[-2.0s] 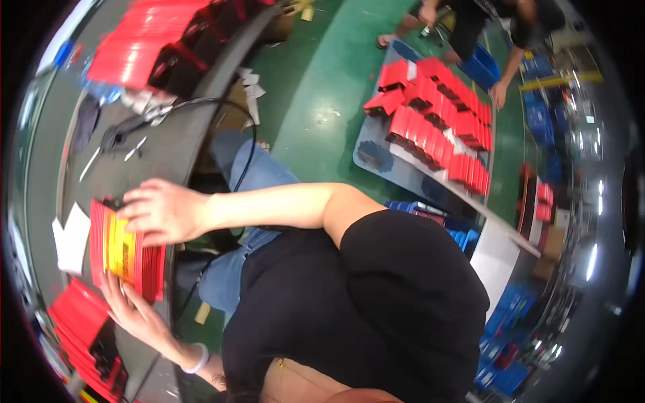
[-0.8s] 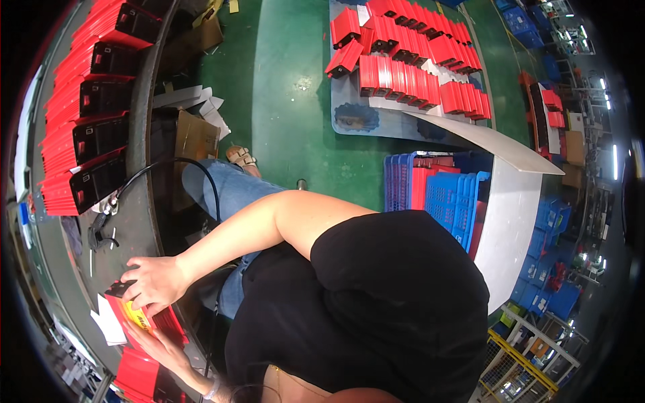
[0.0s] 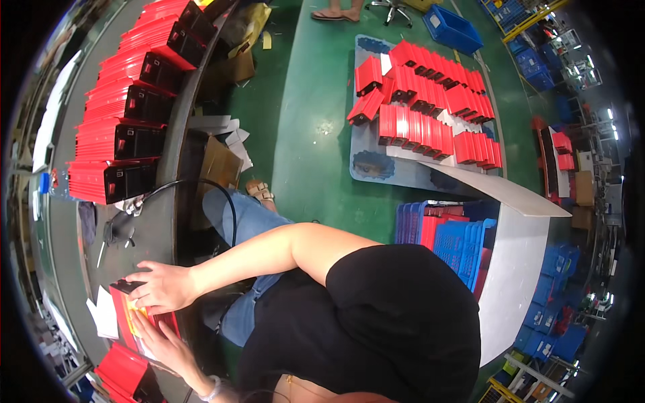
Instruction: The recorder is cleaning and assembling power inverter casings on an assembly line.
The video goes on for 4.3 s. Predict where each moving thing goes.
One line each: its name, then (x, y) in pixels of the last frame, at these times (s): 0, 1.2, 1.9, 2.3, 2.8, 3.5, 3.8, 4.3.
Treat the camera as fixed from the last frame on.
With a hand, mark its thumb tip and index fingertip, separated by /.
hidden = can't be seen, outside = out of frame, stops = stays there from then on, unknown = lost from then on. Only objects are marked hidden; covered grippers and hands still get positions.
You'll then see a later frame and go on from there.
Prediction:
left hand: (155, 319)/(134, 309) (173, 347)/(155, 343) (170, 351)/(151, 348) (169, 353)/(151, 352) (156, 324)/(132, 319) (181, 343)/(153, 342) (188, 349)/(159, 355) (181, 337)/(157, 349)
right hand: (153, 317)/(139, 306) (162, 304)/(145, 296) (154, 307)/(139, 298) (151, 310)/(137, 300) (150, 311)/(136, 300) (160, 295)/(147, 287) (157, 289)/(142, 286) (177, 325)/(146, 312)

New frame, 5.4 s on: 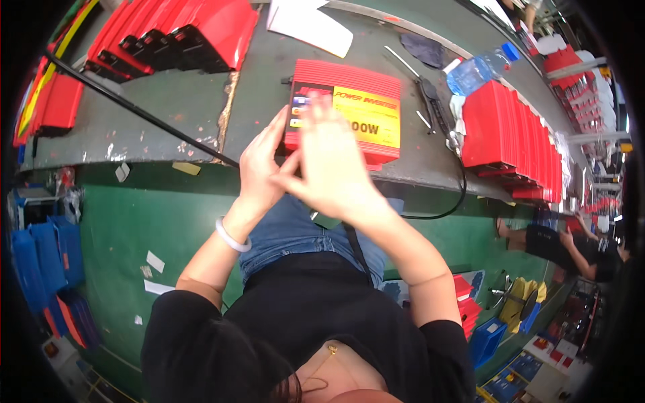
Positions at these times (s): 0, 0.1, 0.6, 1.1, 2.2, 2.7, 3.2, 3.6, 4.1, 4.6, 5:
red power inverter with yellow 1000W label: (345, 111) (345, 111) (345, 111) (341, 109) (529, 252) (524, 270) (527, 262) (538, 234) (546, 198) hidden hidden
left hand: (302, 147)/(287, 107) (293, 143)/(285, 110) (303, 145)/(289, 107) (297, 86)/(292, 84) (386, 155)/(400, 138) (392, 134)/(395, 130) (378, 131)/(378, 132) (386, 135)/(384, 133) (404, 155)/(403, 146) (425, 152)/(419, 147) (392, 187)/(397, 167)
right hand: (277, 171)/(309, 106) (248, 192)/(265, 119) (359, 140)/(380, 95) (383, 110)/(379, 113) (518, 291)/(521, 281) (511, 301)/(517, 286) (516, 289)/(520, 276) (531, 261)/(533, 248) (546, 218)/(540, 207) (565, 217)/(560, 214) outside

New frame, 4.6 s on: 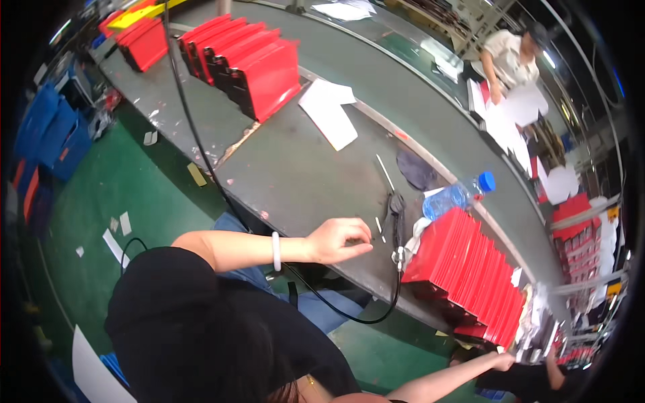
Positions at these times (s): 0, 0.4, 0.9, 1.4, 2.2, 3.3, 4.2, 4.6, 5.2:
plain red power inverter: (268, 83) (268, 83) (281, 76) (296, 216) (224, 217) (156, 222) (162, 216) (168, 217) (168, 221)
black air blow gun with hose: (396, 212) (396, 212) (396, 212) (396, 212) (395, 199) (215, 253) (221, 261) (216, 258) (226, 252)
left hand: (366, 249)/(365, 243) (317, 261)/(327, 246) (175, 175)/(183, 164) (248, 201)/(272, 147) (184, 246)/(188, 186) (145, 241)/(134, 217) (153, 239)/(142, 214) (158, 238)/(148, 213) (144, 218)/(154, 220)
right hand: (516, 355)/(511, 352) (365, 97)/(371, 90) (293, 65)/(303, 61) (355, 212)/(337, 188) (396, 223)/(414, 213) (227, 277)/(229, 274) (232, 281)/(234, 274) (226, 282)/(229, 274) (242, 271)/(246, 258)

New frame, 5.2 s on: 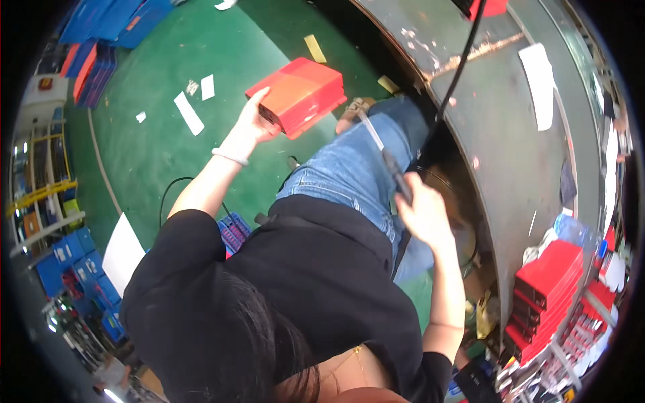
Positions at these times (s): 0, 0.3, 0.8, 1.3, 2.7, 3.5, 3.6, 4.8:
plain red power inverter: (297, 96) (304, 103) (316, 107) (317, 109) (491, 138) (520, 162) (521, 160) (540, 158)
black air blow gun with hose: (396, 173) (388, 172) (365, 192) (388, 175) (556, 237) stops
dark grey cloth: (567, 183) (567, 183) (567, 183) (567, 183) (594, 197) (528, 158) (519, 162) (539, 212)
left hand: (268, 86)/(280, 91) (275, 91)/(285, 97) (285, 93)/(297, 102) (289, 95)/(298, 104) (455, 103)/(466, 98) (509, 132)/(505, 117) (506, 129)/(505, 116) (523, 106)/(527, 128)
right hand: (398, 198)/(405, 184) (396, 192)/(402, 176) (378, 210)/(379, 194) (390, 202)/(396, 186) (589, 211)/(589, 198) (530, 181)/(536, 186) (519, 179)/(524, 184) (551, 234)/(559, 231)

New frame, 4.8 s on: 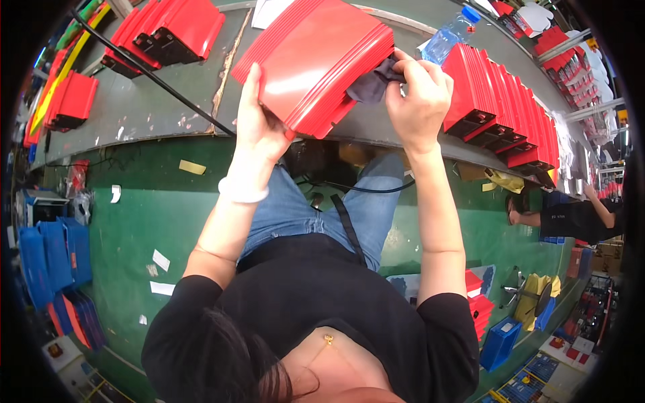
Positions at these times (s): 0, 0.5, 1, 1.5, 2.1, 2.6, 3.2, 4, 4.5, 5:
plain red power inverter: (315, 62) (321, 58) (322, 44) (323, 49) (326, 50) (335, 59) (328, 58) (335, 55) (337, 53) (343, 69)
dark grey cloth: (373, 83) (341, 113) (329, 111) (331, 96) (331, 104) (401, 85) (380, 100) (318, 110) (377, 104) (375, 95)
left hand: (253, 66)/(286, 64) (273, 50)/(300, 52) (271, 44)/(298, 45) (275, 51)/(301, 52) (284, 49)/(306, 50) (295, 49)/(317, 52) (298, 50)/(313, 52) (302, 48)/(321, 50) (307, 48)/(312, 45) (327, 75)/(315, 61)
right hand: (400, 78)/(397, 67) (356, 117)/(352, 111) (355, 124)/(351, 113) (335, 93)/(344, 84) (339, 95)/(343, 87) (408, 80)/(412, 70) (384, 83)/(388, 60) (347, 114)/(342, 104) (400, 87)/(399, 80) (391, 74)/(390, 66)

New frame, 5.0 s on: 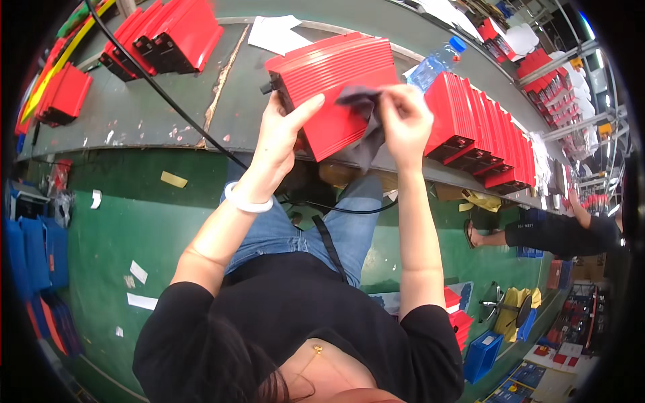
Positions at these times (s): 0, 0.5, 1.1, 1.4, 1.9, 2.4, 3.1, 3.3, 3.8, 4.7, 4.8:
plain red power inverter: (335, 93) (327, 96) (333, 80) (338, 91) (330, 102) (307, 111) (309, 115) stops
dark grey cloth: (363, 119) (378, 73) (304, 145) (288, 131) (285, 165) (318, 103) (278, 108) (270, 110) (276, 114) (257, 94) (264, 102)
left hand: (320, 97)/(308, 83) (310, 94)/(303, 83) (279, 74)/(302, 72) (285, 82)/(305, 80) (281, 76)/(304, 77) (283, 80)/(294, 94) (289, 123)/(280, 105) stops
right hand: (378, 99)/(378, 92) (380, 74)/(380, 64) (325, 143)/(320, 137) (310, 116)/(293, 103) (312, 144)/(294, 142) (332, 100)/(325, 88) (281, 102)/(281, 93) (284, 101)/(280, 93) (294, 104)/(287, 95) (272, 85)/(267, 79) (285, 98)/(277, 91)

